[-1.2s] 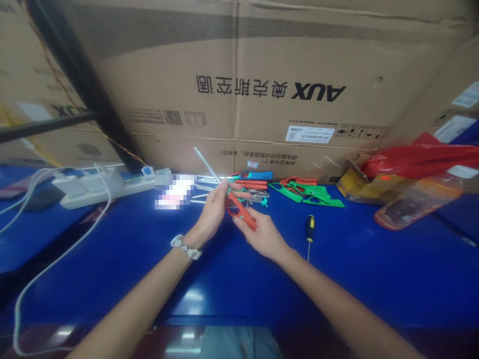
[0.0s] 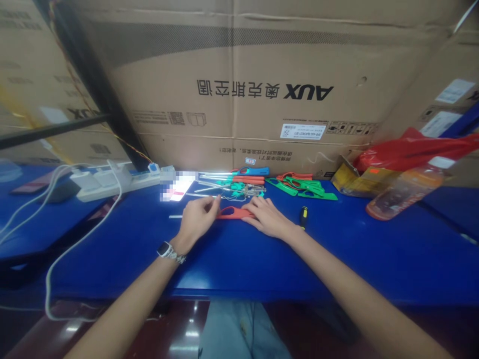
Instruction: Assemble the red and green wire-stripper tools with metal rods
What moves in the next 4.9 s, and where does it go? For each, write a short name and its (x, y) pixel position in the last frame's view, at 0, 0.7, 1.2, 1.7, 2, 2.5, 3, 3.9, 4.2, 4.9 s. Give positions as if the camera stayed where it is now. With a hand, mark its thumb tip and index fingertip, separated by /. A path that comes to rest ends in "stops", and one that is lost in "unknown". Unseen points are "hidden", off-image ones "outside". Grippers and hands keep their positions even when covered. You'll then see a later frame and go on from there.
red handle shell with inner mechanism: (235, 214) (243, 207) (244, 215) (253, 235) (263, 250) (263, 251) (265, 243) (247, 208) stops
red handle cover shell: (235, 212) (244, 205) (245, 214) (254, 235) (264, 249) (264, 250) (266, 242) (247, 206) (248, 210) (244, 208)
silver metal rod: (185, 216) (213, 168) (224, 161) (218, 164) (230, 167) (229, 178) (243, 167) (209, 196) stops
small green collar: hidden (225, 180) hidden hidden hidden hidden (212, 199) stops
left hand: (221, 198)/(218, 214) (233, 177)/(237, 185) (236, 171)/(238, 181) (230, 170)/(234, 176) (241, 180)/(248, 183) (219, 156)/(223, 159) (217, 165)/(221, 166) (238, 199)/(240, 205) (238, 200)/(239, 205) (240, 205)/(242, 209)
right hand: (242, 218)/(241, 211) (244, 200)/(242, 206) (234, 198)/(231, 195) (233, 200)/(236, 198) (233, 187)/(236, 196) (231, 188)/(236, 200) (243, 183)/(243, 193) (241, 211)/(240, 204) (243, 213)/(240, 207) (246, 214)/(240, 207)

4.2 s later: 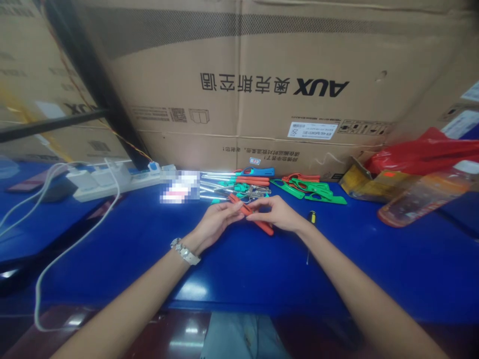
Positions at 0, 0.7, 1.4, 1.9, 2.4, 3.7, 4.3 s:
red handle shell with inner mechanism: (252, 216) (248, 214) (250, 216) (260, 225) hidden (238, 228) (238, 228)
red handle cover shell: (253, 214) (249, 212) (251, 214) (255, 202) (268, 209) stops
silver metal rod: (213, 199) (213, 199) hidden hidden (222, 209) (205, 210) (203, 213)
left hand: (242, 203)/(243, 208) (243, 209)/(246, 213) (248, 215)/(240, 222) (242, 220)/(238, 222) (214, 206)/(220, 207) (222, 216)/(224, 215) (223, 217)/(226, 216)
right hand: (247, 218)/(244, 211) (250, 219)/(243, 211) (258, 218)/(247, 218) (262, 202)/(253, 198) (228, 216)/(231, 212) (240, 215)/(235, 217) (234, 220)/(233, 220)

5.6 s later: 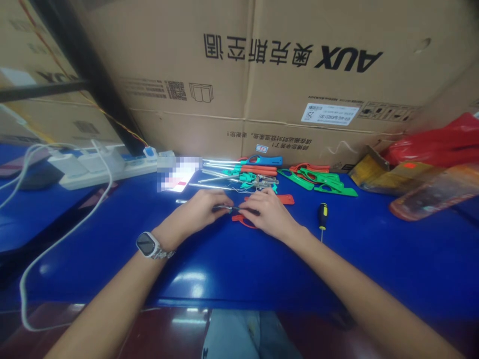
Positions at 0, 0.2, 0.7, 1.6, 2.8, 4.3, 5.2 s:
red handle shell with inner mechanism: (247, 221) (247, 221) (247, 221) (246, 223) (247, 228) (257, 223) (266, 219)
silver metal rod: (209, 205) (207, 205) (208, 204) (225, 214) (214, 207) (227, 217) (227, 210)
left hand: (228, 209)/(233, 209) (228, 209)/(233, 209) (229, 208)/(233, 209) (234, 217)/(234, 214) (229, 212)/(230, 214) (240, 226)/(238, 217) (237, 213)/(240, 209)
right hand: (240, 212)/(238, 211) (239, 213)/(238, 214) (243, 211)/(238, 211) (240, 216)/(238, 220) (236, 218)/(238, 220) (251, 223)/(247, 210) (271, 201)/(264, 199)

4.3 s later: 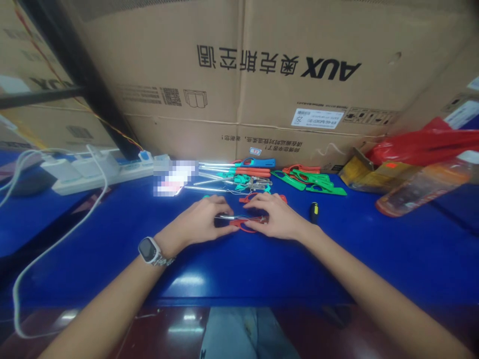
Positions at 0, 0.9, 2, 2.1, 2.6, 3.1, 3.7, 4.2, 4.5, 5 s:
red handle shell with inner mechanism: (251, 222) (260, 218) stops
green plastic trigger: hidden hidden hidden hidden (239, 174) (249, 195) (250, 202) (248, 207) (246, 213) (249, 215)
left hand: (236, 226)/(233, 218) (233, 213)/(235, 210) (230, 187)/(233, 188) (229, 187)/(231, 188) (234, 186)/(235, 188) (252, 193)/(251, 191) (248, 201)/(244, 202) (242, 205)/(241, 207) (241, 211)/(242, 213) (242, 212)/(242, 214)
right hand: (246, 223)/(242, 210) (264, 202)/(258, 200) (249, 184)/(247, 182) (244, 180)/(243, 176) (241, 172)/(239, 173) (246, 195)/(256, 194) (249, 194)/(254, 198) (252, 199)/(253, 203) (262, 217)/(258, 217) (260, 222)/(258, 220)

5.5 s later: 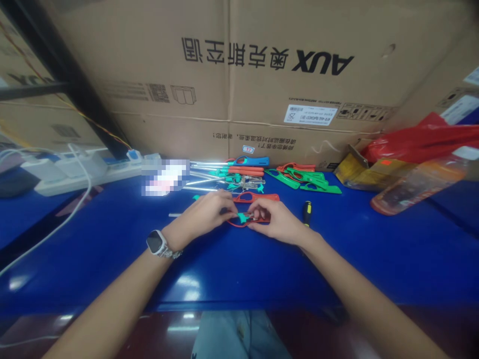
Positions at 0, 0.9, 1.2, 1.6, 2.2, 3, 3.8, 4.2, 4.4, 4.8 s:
left hand: (236, 214)/(236, 217) (235, 227)/(233, 232) (236, 224)/(233, 225) (242, 217)/(241, 221) (241, 220)/(239, 223) (233, 221)/(241, 223) (234, 221)/(241, 221) (235, 217)/(242, 217) (237, 216)/(242, 221) (241, 226)/(244, 219)
right hand: (249, 226)/(248, 216) (246, 222)/(244, 221) (245, 222)/(247, 217) (246, 221)/(249, 217) (246, 222)/(251, 219) (247, 224)/(252, 225) (247, 223)/(252, 224) (247, 221)/(250, 220) (245, 220)/(249, 222) (252, 230)/(242, 218)

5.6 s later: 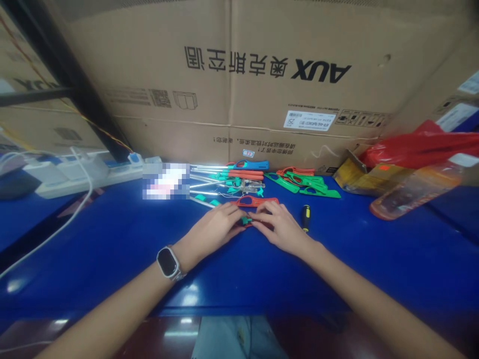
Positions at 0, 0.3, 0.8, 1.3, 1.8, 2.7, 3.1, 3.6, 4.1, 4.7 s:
red handle shell with inner mechanism: (251, 221) (249, 221) (248, 220) (249, 221) (249, 221) (249, 222) (248, 221) (242, 221) (239, 221) (238, 222)
silver metal rod: (209, 205) (204, 203) (192, 222) (192, 218) (192, 219) (191, 215) (190, 215) (206, 218) (208, 218) (210, 218)
left hand: (246, 226)/(249, 217) (243, 227)/(238, 215) (231, 215)/(237, 216) (235, 219)/(238, 215) (236, 215)/(242, 215) (230, 227)/(238, 214) (229, 227)/(239, 214) (216, 223)/(223, 211) (215, 218)/(219, 219) (216, 218)/(222, 219)
right hand: (254, 223)/(247, 217) (254, 223)/(248, 217) (253, 223)/(247, 217) (252, 224)/(247, 218) (253, 224)/(246, 218) (252, 224)/(247, 218) (252, 223)/(247, 220) (232, 212)/(228, 209) (226, 221)/(223, 219) (227, 221)/(221, 220)

